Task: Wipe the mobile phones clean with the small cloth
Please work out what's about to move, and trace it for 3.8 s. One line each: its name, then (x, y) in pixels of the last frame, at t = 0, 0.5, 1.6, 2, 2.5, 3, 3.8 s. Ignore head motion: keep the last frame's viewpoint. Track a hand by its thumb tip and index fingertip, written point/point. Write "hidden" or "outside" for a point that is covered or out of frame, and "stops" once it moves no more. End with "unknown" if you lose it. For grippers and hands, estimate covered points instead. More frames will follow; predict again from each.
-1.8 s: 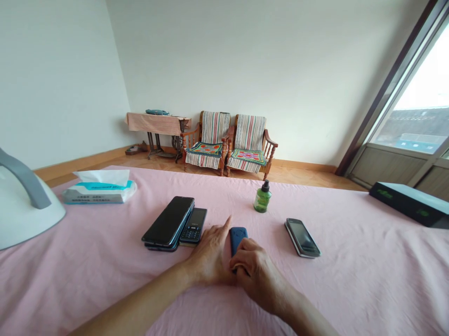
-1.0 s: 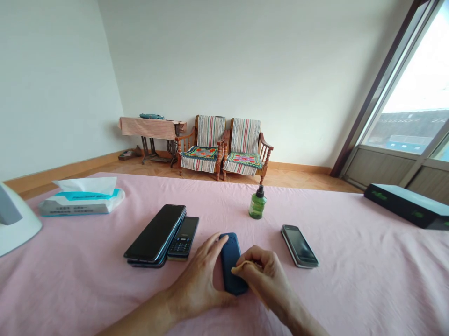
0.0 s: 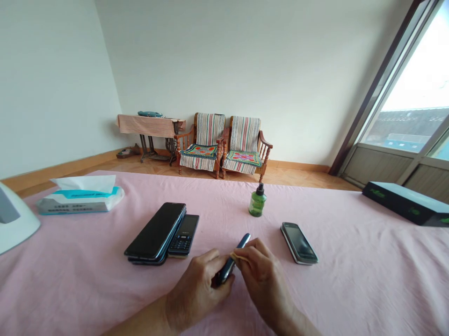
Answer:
blue keypad phone: (232, 260) (232, 257) (241, 268) (242, 269) (242, 271) (242, 271) (263, 250)
small yellow cloth: (237, 258) (233, 262) (264, 275) (260, 276) (238, 257) (256, 280) (299, 290)
left hand: (228, 277)/(232, 280) (231, 269)/(233, 275) (236, 313)/(235, 237) (237, 311)/(238, 230) (237, 311)/(239, 238) (238, 314)/(238, 232) (265, 281)/(258, 214)
right hand: (241, 254)/(233, 256) (237, 261)/(230, 265) (261, 271)/(258, 279) (259, 273)/(255, 280) (244, 255)/(235, 260) (260, 280)/(254, 290) (294, 282)/(290, 290)

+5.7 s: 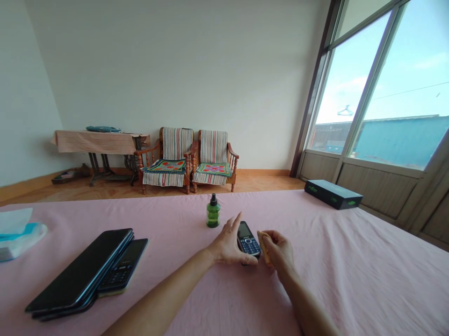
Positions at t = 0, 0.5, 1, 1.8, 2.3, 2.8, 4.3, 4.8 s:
black keypad phone: (124, 265) (124, 265) (124, 265) (124, 265) (124, 265) (124, 272) (186, 293) (185, 295)
small yellow cloth: (263, 245) (261, 255) (262, 254) (210, 256) (208, 258) (209, 258) (211, 254) (194, 260)
left hand: (255, 265)/(240, 214) (240, 227)/(238, 225) unknown
right hand: (262, 233)/(259, 236) (257, 236)/(253, 239) (260, 234)/(258, 237) (205, 254)/(204, 260) (204, 256)/(205, 262) (205, 256)/(204, 263) (208, 252)/(207, 258) (196, 259)/(188, 263)

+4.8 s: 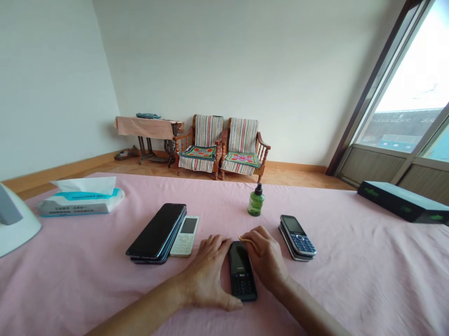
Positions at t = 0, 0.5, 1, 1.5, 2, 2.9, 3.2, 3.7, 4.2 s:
small yellow cloth: (246, 241) (240, 246) (240, 246) (239, 250) (234, 245) (240, 246) (236, 246) (231, 247) (230, 247)
right hand: (248, 240)/(240, 242) (246, 256)/(235, 259) (244, 252)/(237, 256) (245, 250)/(235, 253) (241, 247)/(231, 251) stops

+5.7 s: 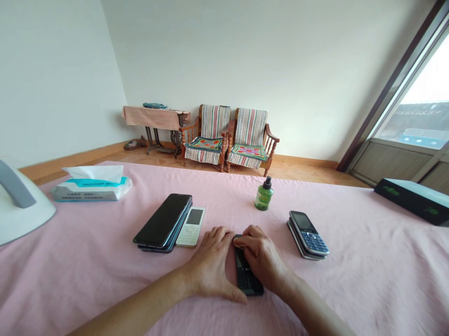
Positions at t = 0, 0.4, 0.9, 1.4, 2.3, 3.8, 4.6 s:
small yellow cloth: (236, 244) (238, 252) (238, 263) (253, 239) (249, 240) (247, 240) (236, 242)
right hand: (248, 251)/(234, 254) (249, 256)/(233, 258) (253, 268)/(237, 270) (258, 240)/(250, 241) (260, 247)/(247, 248) (252, 241)/(242, 246) (243, 243)/(233, 251)

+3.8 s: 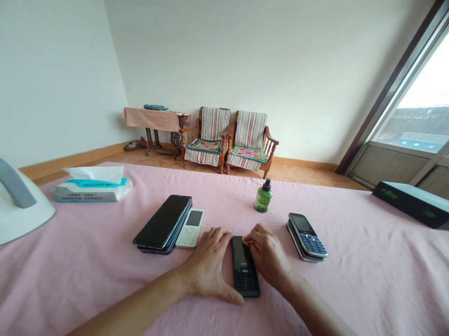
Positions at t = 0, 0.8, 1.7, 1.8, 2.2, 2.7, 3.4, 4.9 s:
small yellow cloth: (246, 242) (235, 243) (241, 262) (243, 266) (241, 266) (248, 267) (248, 269) (239, 267)
right hand: (251, 243)/(241, 247) (241, 245)/(232, 252) (250, 261)/(243, 273) (254, 267)/(245, 277) (251, 266)/(241, 275) (253, 269)/(243, 276) (255, 271)/(246, 278) (250, 270)/(240, 281)

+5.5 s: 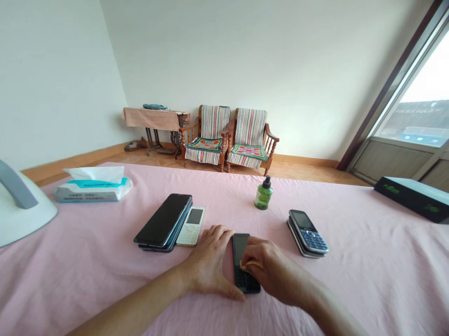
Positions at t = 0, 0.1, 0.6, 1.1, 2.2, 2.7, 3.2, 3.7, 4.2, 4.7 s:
small yellow cloth: (245, 265) (240, 268) (249, 265) (253, 255) (245, 253) (248, 266) (249, 240) (247, 273) (239, 269) (254, 266)
right hand: (255, 267)/(245, 276) (253, 267)/(244, 278) (255, 268)/(245, 275) (258, 256)/(253, 263) (254, 260)/(245, 266) (256, 267)/(246, 274) (252, 240)/(245, 243) (257, 280)/(242, 286) (255, 273)/(242, 280) (260, 270)/(248, 276)

